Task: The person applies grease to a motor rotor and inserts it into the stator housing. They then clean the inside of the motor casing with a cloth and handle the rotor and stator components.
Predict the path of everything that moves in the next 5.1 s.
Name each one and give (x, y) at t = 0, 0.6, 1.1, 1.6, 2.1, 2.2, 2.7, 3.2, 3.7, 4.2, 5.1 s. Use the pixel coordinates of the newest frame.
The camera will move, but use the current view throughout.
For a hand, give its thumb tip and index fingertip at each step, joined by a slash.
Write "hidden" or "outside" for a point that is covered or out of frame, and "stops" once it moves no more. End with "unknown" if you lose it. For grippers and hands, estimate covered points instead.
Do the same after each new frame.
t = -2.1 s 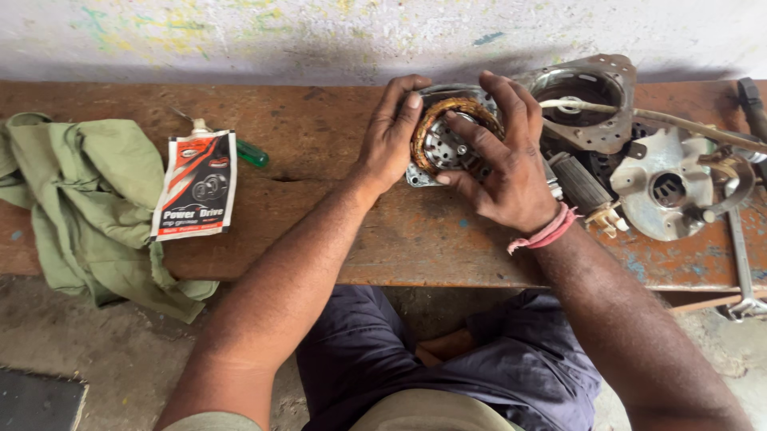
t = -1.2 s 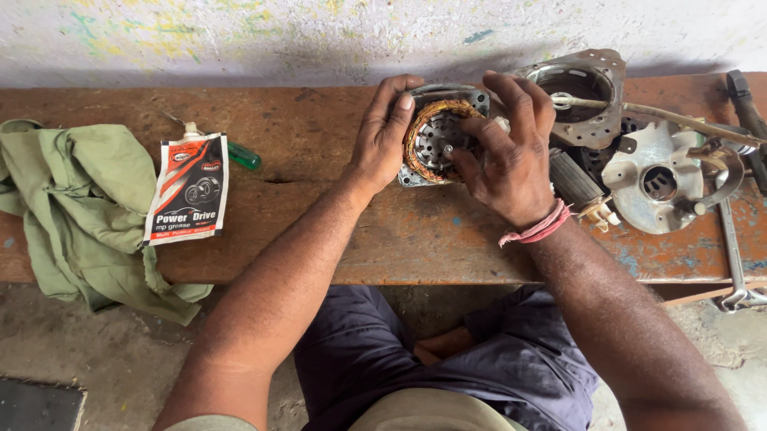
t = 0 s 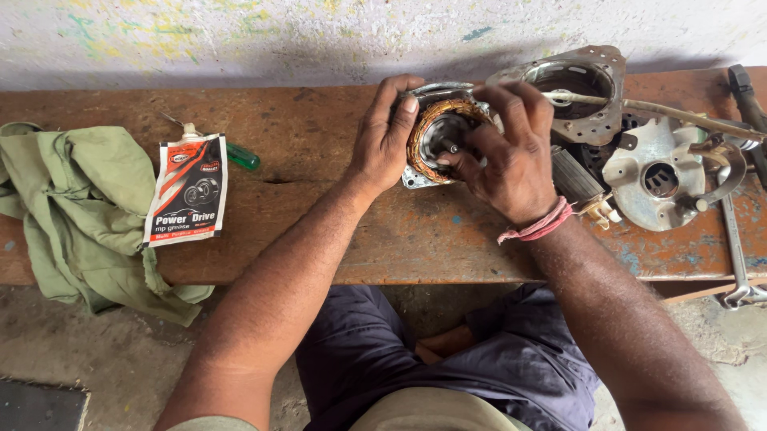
right hand: (441, 158)/(469, 137) (441, 160)/(477, 147) (461, 143)/(462, 119) (447, 156)/(462, 122) (438, 162)/(460, 122) (443, 157)/(459, 125) (444, 158)/(461, 123) (443, 160)/(461, 122) (443, 164)/(465, 132) (447, 152)/(453, 135) (440, 152)/(443, 137)

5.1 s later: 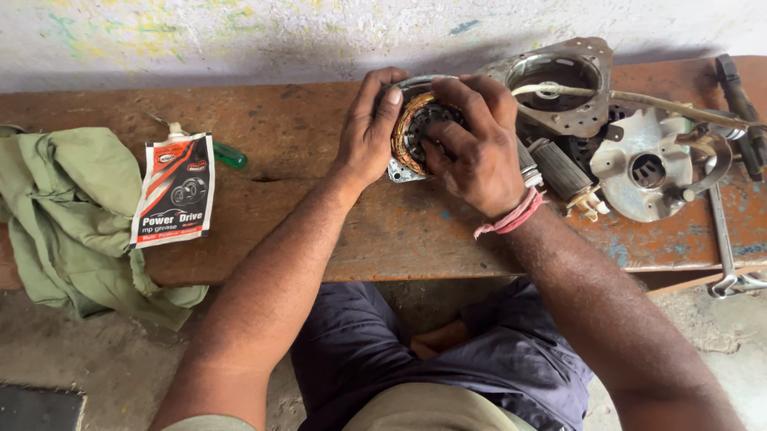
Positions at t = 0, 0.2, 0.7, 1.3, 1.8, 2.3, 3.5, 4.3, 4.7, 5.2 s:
right hand: (431, 147)/(434, 132) (432, 152)/(426, 134) (428, 155)/(435, 135) (424, 132)/(448, 135) (422, 153)/(438, 130) (428, 149)/(437, 134) (572, 86)/(615, 54) (601, 77)/(631, 46) (439, 174)/(448, 127) (427, 175)/(449, 118)

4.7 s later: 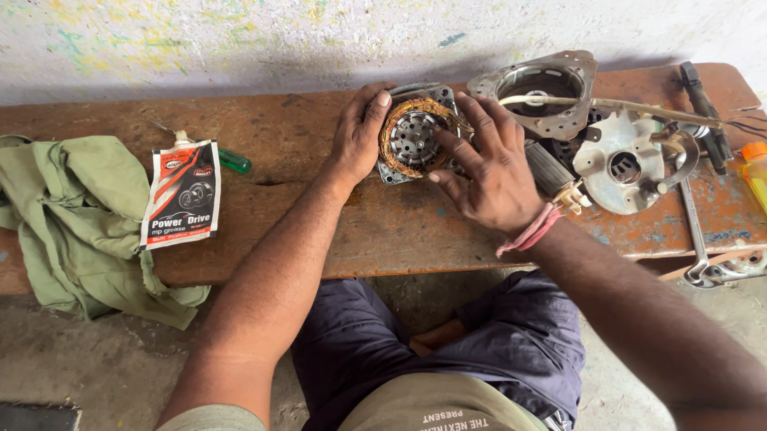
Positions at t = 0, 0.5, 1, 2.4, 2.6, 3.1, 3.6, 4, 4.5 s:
right hand: (432, 177)/(439, 132) (421, 178)/(441, 124) (437, 166)/(445, 127) (431, 170)/(441, 147) (438, 167)/(447, 136) (437, 162)/(433, 121) (464, 148)/(477, 128) (610, 79)/(631, 61) (560, 76)/(603, 68)

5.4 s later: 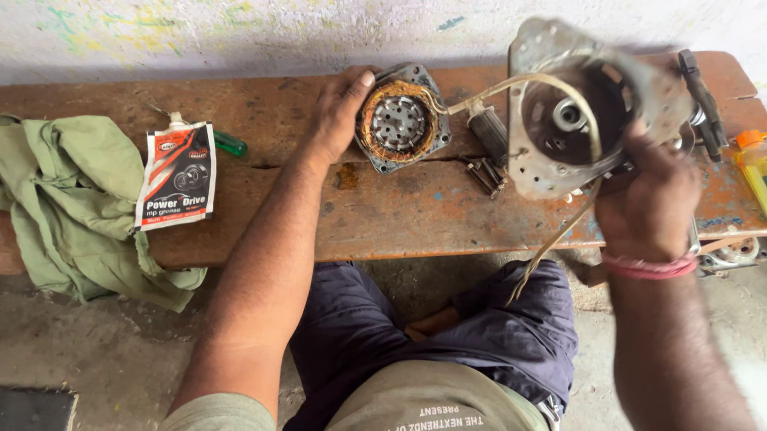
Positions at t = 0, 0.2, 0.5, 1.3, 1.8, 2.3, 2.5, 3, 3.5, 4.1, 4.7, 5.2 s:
stator housing with copper windings and cable: (400, 119) (390, 116) (387, 115) (388, 115) (380, 114) (380, 114) (378, 115) (364, 109) (358, 105) (346, 83) (351, 94) (357, 102)
round perforated metal rotor: (398, 123) (385, 122) (382, 121) (384, 121) (378, 119) (378, 119) (372, 118) (354, 110) (346, 104) (327, 81) (334, 94) (340, 100)
triangular metal motor casing: (585, 111) (561, 146) (567, 134) (542, 155) (569, 126) (573, 123) (590, 101) (601, 115) (566, 138) (636, 156) (540, 206) (431, 214)
left hand: (367, 81)/(381, 78) (351, 74)/(366, 73) (340, 71)/(352, 64) (357, 75)/(363, 82) (484, 141)/(486, 115) (589, 147)/(594, 135) (590, 107)/(586, 96) (549, 85)/(542, 76) (590, 155)/(591, 153) (480, 31)/(499, 10) (503, 59)/(506, 37) (552, 116)/(556, 111)
right hand: (640, 129)/(637, 109) (608, 162)/(610, 144) (610, 152)/(615, 146) (593, 168)/(591, 157) (633, 118)/(633, 114) (621, 106)/(617, 114) (635, 102)/(637, 93) (650, 121)/(650, 123) (626, 129)/(622, 122) (709, 151)/(703, 130) (600, 179)/(596, 166) (468, 171)/(465, 164)

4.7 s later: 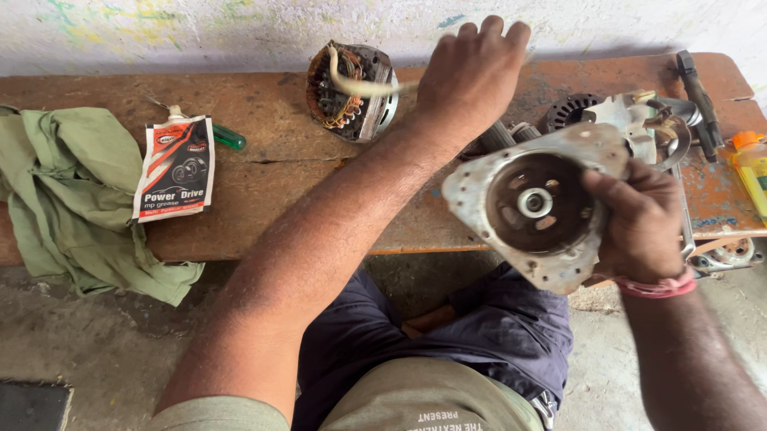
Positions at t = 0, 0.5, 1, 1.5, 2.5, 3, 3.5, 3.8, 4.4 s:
stator housing with copper windings and cable: (351, 91) (357, 98) (368, 101) stops
round perforated metal rotor: (334, 90) (340, 95) (357, 104) stops
triangular metal motor casing: (538, 205) (429, 212) (420, 196) (422, 196) (437, 180) (437, 180) (419, 174) stops
Power Drive grease pouch: (176, 168) (176, 168) (176, 168) (176, 168) (176, 168) (180, 166) (150, 161) (156, 163) (169, 164)
left hand: (503, 58)/(506, 37) (551, 115)/(554, 110) (438, 270)/(429, 221) (444, 265)/(432, 238) (374, 196)/(368, 182) (239, 172)/(187, 136) (187, 153)/(166, 133) (197, 155)/(174, 139) (376, 184)/(352, 169)
right hand: (598, 178)/(594, 165) (467, 169)/(463, 162) (484, 162)/(468, 146) (474, 165)/(477, 164) (507, 190)/(507, 174) (521, 192)/(513, 177) (447, 243)/(466, 207) (480, 229)/(491, 206) (642, 93)/(638, 80)

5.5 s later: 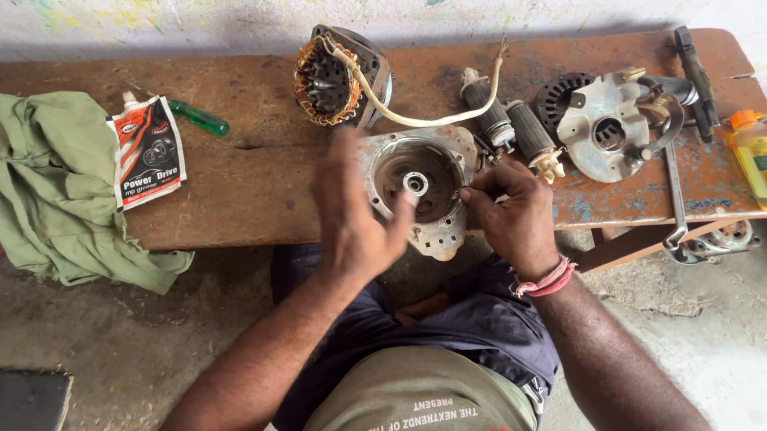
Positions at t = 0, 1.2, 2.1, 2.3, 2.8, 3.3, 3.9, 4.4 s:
stator housing with copper windings and cable: (342, 79) (348, 85) (342, 95) (291, 81) (207, 94) stops
round perforated metal rotor: (326, 84) (337, 93) (339, 100) (290, 82) (205, 87) (210, 83) stops
triangular metal motor casing: (416, 183) (417, 186) (412, 190) (411, 189) (410, 190) (408, 188) (378, 147) (386, 139)
left hand: (411, 187)/(350, 126) (320, 60)/(301, 26) (318, 42)/(332, 65) (252, 31)/(270, 48) (137, 55)/(153, 61) (132, 42)/(78, 18) (356, 118)/(355, 96) (414, 125)/(406, 97)
right hand: (466, 191)/(476, 189) (473, 170)/(486, 173) (467, 181)/(480, 183) (466, 179)/(478, 181) (464, 179)/(476, 181) (464, 178)/(476, 181) (470, 170)/(482, 174) (459, 148)/(469, 144)

